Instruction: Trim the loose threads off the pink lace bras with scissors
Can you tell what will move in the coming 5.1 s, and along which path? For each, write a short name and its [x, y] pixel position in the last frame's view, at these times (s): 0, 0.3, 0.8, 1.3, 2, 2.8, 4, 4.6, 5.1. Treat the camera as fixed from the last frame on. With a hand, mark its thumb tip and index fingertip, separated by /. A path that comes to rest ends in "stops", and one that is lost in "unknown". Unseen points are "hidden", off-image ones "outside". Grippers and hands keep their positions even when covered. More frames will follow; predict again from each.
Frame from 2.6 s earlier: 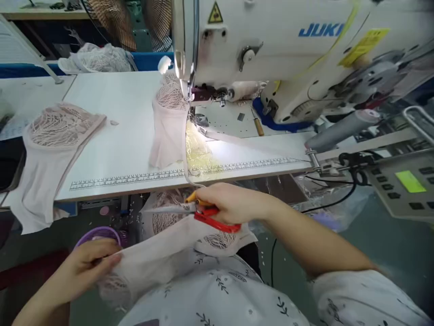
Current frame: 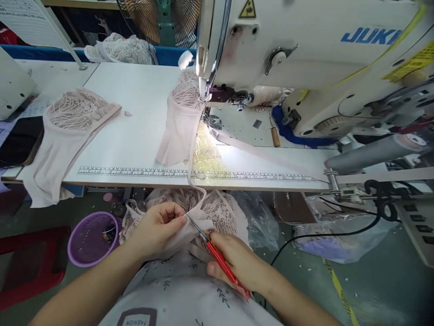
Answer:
scissors with red and yellow handles: [212, 246] [210, 243] [223, 243] [272, 233] [207, 234] [252, 220] [230, 229] [227, 229] [235, 244]
pink lace bra: [184, 235] [182, 238] [197, 255] [193, 236] [179, 243] [209, 248] [195, 247] [191, 247] [186, 244]
left hand: [188, 219]/[181, 224] [186, 218]/[182, 225] [201, 247]/[203, 238] [162, 224]/[165, 226] [161, 226]/[170, 228] [201, 218]/[211, 197] [206, 211]/[190, 219] [203, 211]/[184, 217] [194, 204]/[183, 217]
right hand: [203, 266]/[219, 256] [200, 252]/[218, 257] [205, 250]/[223, 251] [256, 225]/[266, 236] [205, 237]/[213, 236] [223, 222]/[230, 219] [233, 256]/[232, 235] [216, 240]/[233, 237] [222, 249]/[231, 246]

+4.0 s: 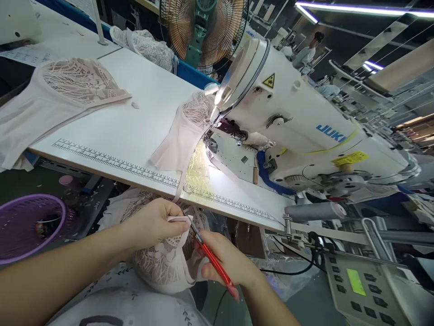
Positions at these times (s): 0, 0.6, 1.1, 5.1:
scissors with red and yellow handles: [205, 249] [201, 248] [205, 265] [156, 268]
pink lace bra: [168, 261] [164, 259] [161, 255] hidden
left hand: [189, 225]/[171, 230] [186, 225]/[166, 226] [179, 215]/[164, 226] [139, 257]/[141, 266]
right hand: [206, 277]/[203, 255] [189, 257]/[203, 258] [191, 268]/[200, 267] [170, 278]/[171, 271]

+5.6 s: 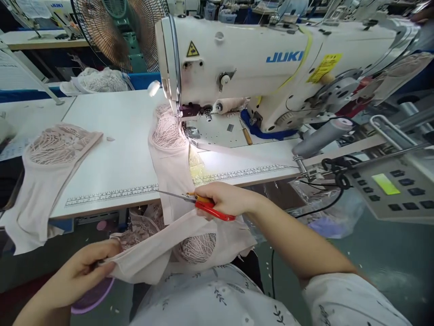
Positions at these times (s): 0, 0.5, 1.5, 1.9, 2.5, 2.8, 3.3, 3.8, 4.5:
scissors with red and yellow handles: [198, 202] [188, 207] [184, 205] [181, 206] [180, 205] [183, 199] [210, 243] [204, 242] [202, 238]
pink lace bra: [163, 248] [152, 258] [183, 239] [181, 240] [180, 241] [177, 240] [177, 243] stops
right hand: [197, 216]/[210, 205] [198, 215]/[204, 208] [198, 213]/[205, 205] [194, 214]/[202, 206] [193, 212]/[200, 204] [194, 209]/[197, 201] [203, 257]/[222, 253] [196, 255]/[218, 252] [191, 249]/[211, 248]

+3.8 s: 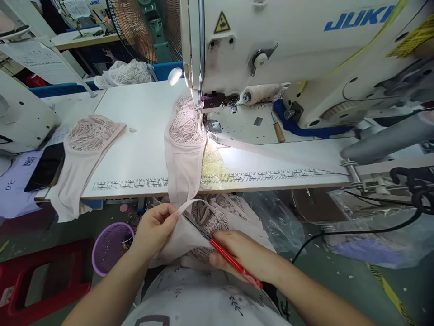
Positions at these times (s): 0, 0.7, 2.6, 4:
pink lace bra: [183, 239] [185, 241] [213, 253] [185, 262]
left hand: [181, 215]/[176, 224] [182, 216]/[179, 226] [189, 250]/[193, 257] [174, 225]/[173, 210]
right hand: [206, 255]/[230, 257] [201, 247]/[222, 251] unknown

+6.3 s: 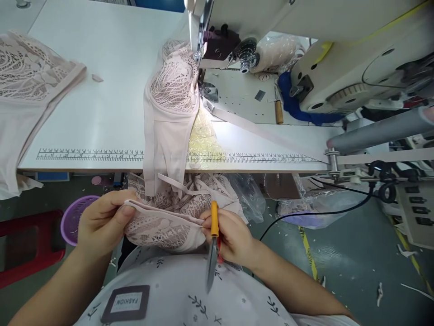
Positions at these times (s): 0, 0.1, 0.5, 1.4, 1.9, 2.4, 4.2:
scissors with red and yellow handles: [214, 237] [221, 244] [206, 219] [254, 133] stops
pink lace bra: [163, 228] [161, 231] [147, 225] [138, 227] [139, 235] [145, 234] [163, 221]
left hand: [132, 206]/[139, 203] [125, 213]/[131, 211] [110, 190]/[113, 193] [106, 201]/[112, 203] [116, 200]/[115, 200] [122, 198]/[119, 194] unknown
right hand: [209, 231]/[206, 236] [206, 234]/[207, 238] [196, 224]/[217, 228] [168, 218]/[159, 216] [170, 230]/[169, 230] [172, 238]/[175, 236] [238, 224]/[236, 229]

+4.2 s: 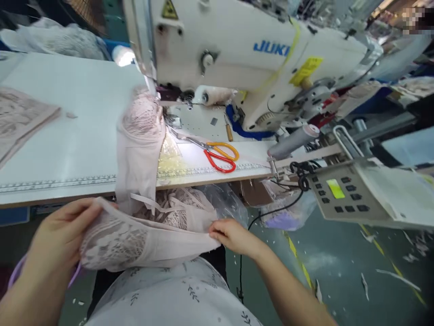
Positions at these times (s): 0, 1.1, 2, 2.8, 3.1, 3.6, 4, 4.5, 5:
scissors with red and yellow handles: [210, 151] [173, 217] [164, 222] [175, 224] [177, 214] [173, 221] [174, 220] [161, 240] [166, 250]
pink lace bra: [139, 243] [139, 248] [137, 250] [135, 251] [133, 250] [129, 253] [129, 253] [117, 245] [119, 244]
right hand: [212, 233]/[211, 238] [175, 244]/[192, 224] [177, 249]/[188, 228] [168, 239]/[190, 230] [173, 227]/[190, 221] [171, 241]/[192, 223] [173, 236]/[191, 225] [155, 249]/[160, 236] [173, 241]/[169, 247]

